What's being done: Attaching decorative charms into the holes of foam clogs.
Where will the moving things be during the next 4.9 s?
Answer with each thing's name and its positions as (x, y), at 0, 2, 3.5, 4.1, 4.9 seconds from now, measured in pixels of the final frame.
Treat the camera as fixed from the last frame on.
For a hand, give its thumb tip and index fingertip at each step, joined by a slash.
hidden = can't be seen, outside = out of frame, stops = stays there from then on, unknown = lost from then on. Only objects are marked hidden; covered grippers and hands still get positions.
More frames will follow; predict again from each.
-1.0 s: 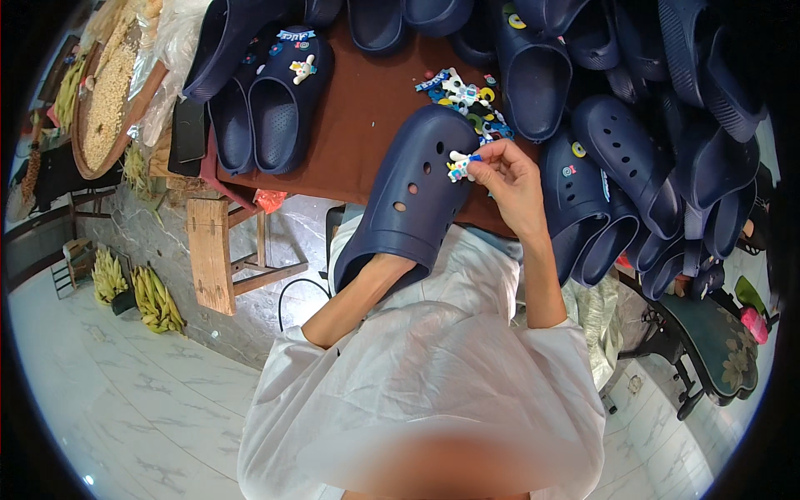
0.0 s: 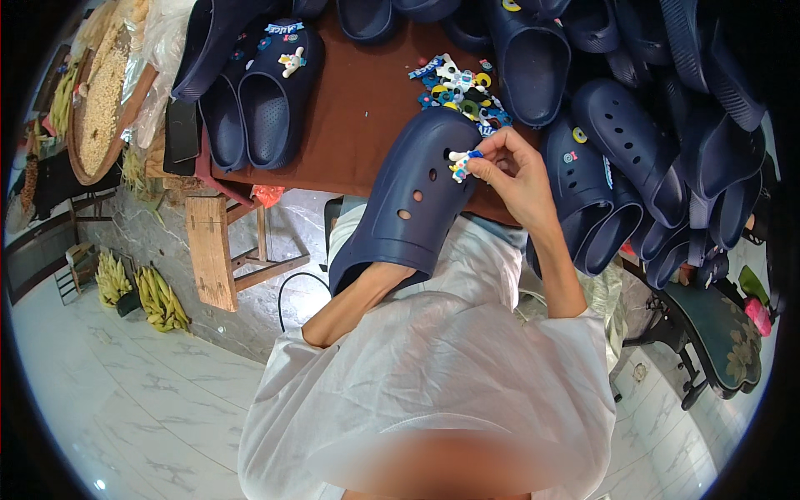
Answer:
white cartoon dog charm: (461, 164) (415, 110) (404, 114) (420, 115) (426, 119)
blue Alice lettering charm: hidden (432, 181) (413, 187) (425, 186) (429, 192)
blue flower charm: hidden hidden hidden (487, 147) (438, 142)
right hand: (465, 165)/(476, 158) (437, 181)/(435, 174) (504, 169)/(509, 153) (489, 153)/(496, 143) (439, 152)/(449, 140)

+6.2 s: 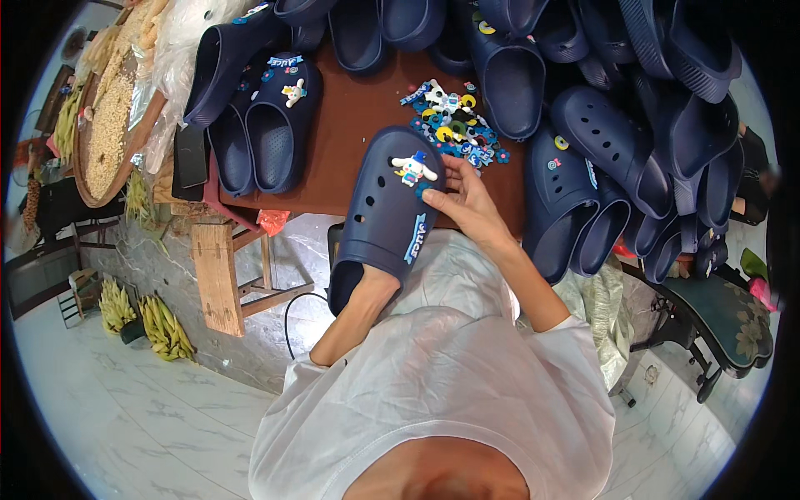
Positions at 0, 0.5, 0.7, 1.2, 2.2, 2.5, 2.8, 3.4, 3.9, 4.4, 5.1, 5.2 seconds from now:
navy foam clog: (385, 212) (374, 207) (381, 203) (390, 198) (396, 211) (397, 213) (397, 212) (400, 211) (386, 220) (373, 203) (374, 188) (375, 186)
white cartoon dog charm: (414, 167) (391, 159) (399, 156) (418, 154) hidden hidden hidden hidden (432, 177) (399, 157) (422, 144) (431, 143)
blue Alice lettering charm: (416, 239) (395, 226) (402, 224) (417, 221) hidden hidden hidden hidden (421, 244) (400, 225) (413, 209) (420, 205)
blue flower charm: (422, 190) (403, 182) (411, 179) (429, 177) hidden hidden hidden hidden hidden (410, 180) (427, 167) (433, 165)
small round pale blue charm: hidden (477, 174) (476, 175) (484, 178) (441, 179) (442, 180) (442, 178) (421, 184) (405, 189) (369, 170) (391, 154) (403, 156)
left hand: (383, 212)/(403, 194) (376, 204)/(389, 182) (357, 196)/(386, 178) (368, 193)/(389, 178) (425, 216)/(423, 201) (426, 219)/(426, 203) (426, 219)/(426, 203) (408, 220)/(410, 200) (372, 214)/(383, 199) (349, 208)/(360, 193) (366, 208)/(371, 184) (383, 215)/(378, 186)
right hand: (423, 194)/(436, 158) (485, 190)/(485, 178) (480, 183)/(484, 172) (482, 183)/(487, 173) (444, 185)/(442, 169) (447, 188)/(443, 171) (447, 184)/(443, 168) (442, 186)/(456, 121) (414, 192)/(439, 134) (484, 178)/(487, 171) (481, 171)/(483, 166) (471, 173)/(469, 167)

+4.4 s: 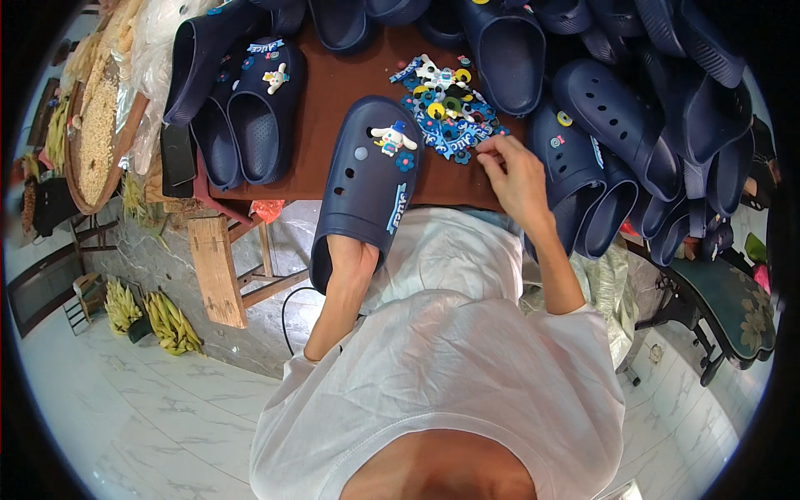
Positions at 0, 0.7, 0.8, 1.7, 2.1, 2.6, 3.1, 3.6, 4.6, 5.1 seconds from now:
navy foam clog: (366, 187) (366, 172) (366, 170) (372, 167) (346, 179) (345, 185) (354, 179) (352, 175) (354, 169) (360, 168)
white cartoon dog charm: (392, 137) (415, 123) (425, 122) (411, 128) (404, 131) (391, 136) (384, 136) (400, 121) (430, 124) (434, 126)
blue Alice lettering charm: (396, 209) (408, 192) (415, 188) hidden hidden hidden (387, 204) (397, 192) hidden hidden
blue flower charm: (405, 161) (421, 147) (427, 146) hidden hidden hidden (397, 158) (408, 144) hidden hidden
small round pale blue charm: (361, 152) (382, 135) (395, 136) (427, 148) (374, 147) (357, 156) (351, 152) (367, 136) (406, 134) (410, 139)
blue flower charm: (461, 156) (475, 150) (463, 153) (412, 171) (358, 170) (345, 178) (341, 170) (356, 156) (395, 152) (397, 158)
yellow crescent moon charm: hidden hidden hidden hidden hidden hidden (430, 110) (447, 113) (384, 173) (384, 178)
left hand: (341, 194)/(352, 177) (358, 193)/(362, 167) (376, 200)/(370, 169) (410, 194)/(403, 172) (356, 193)/(350, 174) (346, 203)/(346, 184) (334, 191)/(345, 175) (335, 184)/(351, 165) (377, 187)/(376, 171) (381, 185)/(372, 170)
right hand: (484, 157)/(486, 150) (480, 150)/(482, 145) (469, 153)/(467, 146) (419, 173)/(424, 164) (375, 186)/(365, 159) (354, 188)/(352, 167) (442, 124)/(440, 111) (455, 120)/(445, 104) (400, 187)/(392, 177) (399, 192)/(393, 176)

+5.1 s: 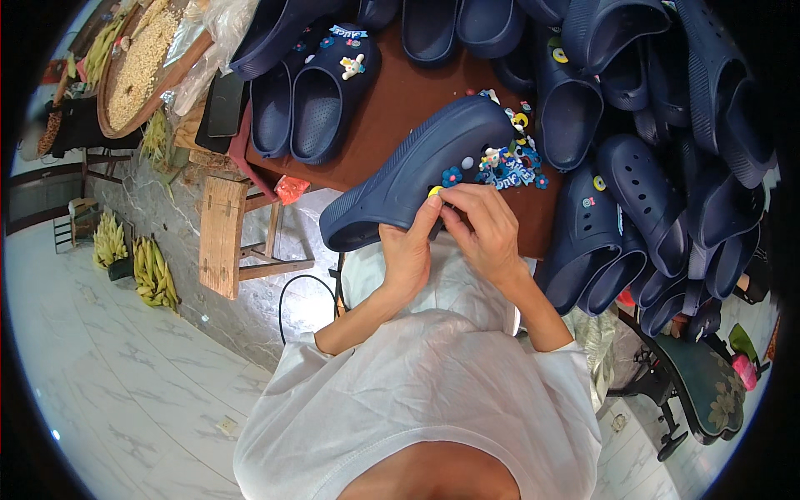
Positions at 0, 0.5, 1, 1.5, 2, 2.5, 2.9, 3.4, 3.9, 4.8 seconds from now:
navy foam clog: (414, 175) (412, 173) (412, 169) (407, 173) (420, 150) (425, 175) (431, 133) (428, 82) outside outside
white cartoon dog charm: (492, 157) (490, 167) (490, 151) (489, 153) (484, 130) (512, 140) (484, 93) (486, 17) outside outside
blue Alice lettering charm: hidden hidden hidden hidden (449, 191) (473, 202) (462, 172) (469, 84) outside hidden
blue flower charm: hidden hidden hidden hidden (480, 155) (486, 138) (491, 123) (495, 40) outside hidden
small round pale blue charm: (468, 162) (462, 166) (459, 152) (457, 152) (444, 128) (477, 144) (442, 97) (442, 19) hidden hidden
blue flower charm: (451, 176) (442, 177) (441, 162) (440, 163) (425, 140) (461, 158) (425, 112) (424, 30) hidden hidden
yellow crescent moon charm: (436, 191) (426, 192) (421, 180) (419, 178) (405, 154) (442, 173) (407, 131) (404, 43) hidden hidden
left hand: (430, 197)/(423, 181) (410, 189)/(417, 182) (399, 188)/(416, 180) (421, 181)/(423, 170) (399, 154)/(407, 147) (443, 175)/(433, 153) (386, 126)/(418, 121) (448, 146)/(433, 97) outside outside
right hand: (445, 208)/(447, 192) (434, 206)/(435, 188) (436, 193)/(430, 173) (437, 193)/(427, 170) (501, 162)/(511, 151) (500, 137)/(525, 104) (466, 195)/(495, 151) (414, 181)/(433, 127) (480, 202)/(480, 188) (499, 227)/(498, 218)

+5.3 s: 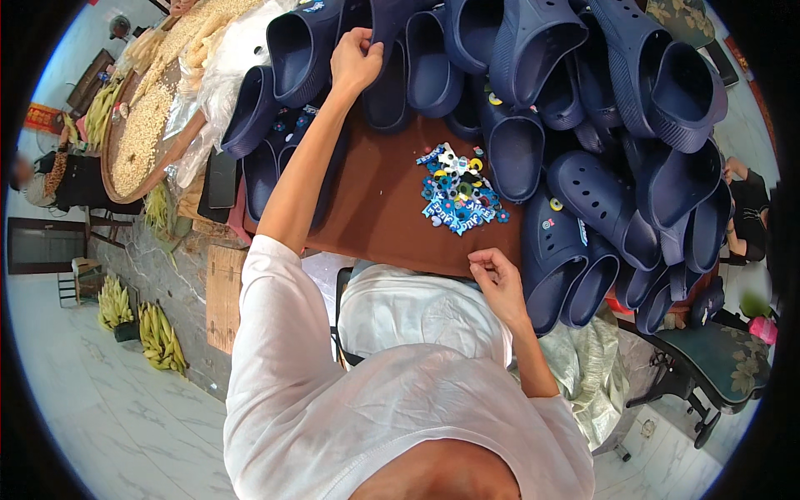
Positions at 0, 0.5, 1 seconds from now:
navy foam clog with red mark: (392, 22) (377, 106) (378, 224)
left hand: (380, 45)/(372, 36) (363, 180)/(359, 165) (385, 290)/(380, 275)
right hand: (472, 267)/(471, 260) (481, 254)/(481, 245) (489, 235)/(506, 212)

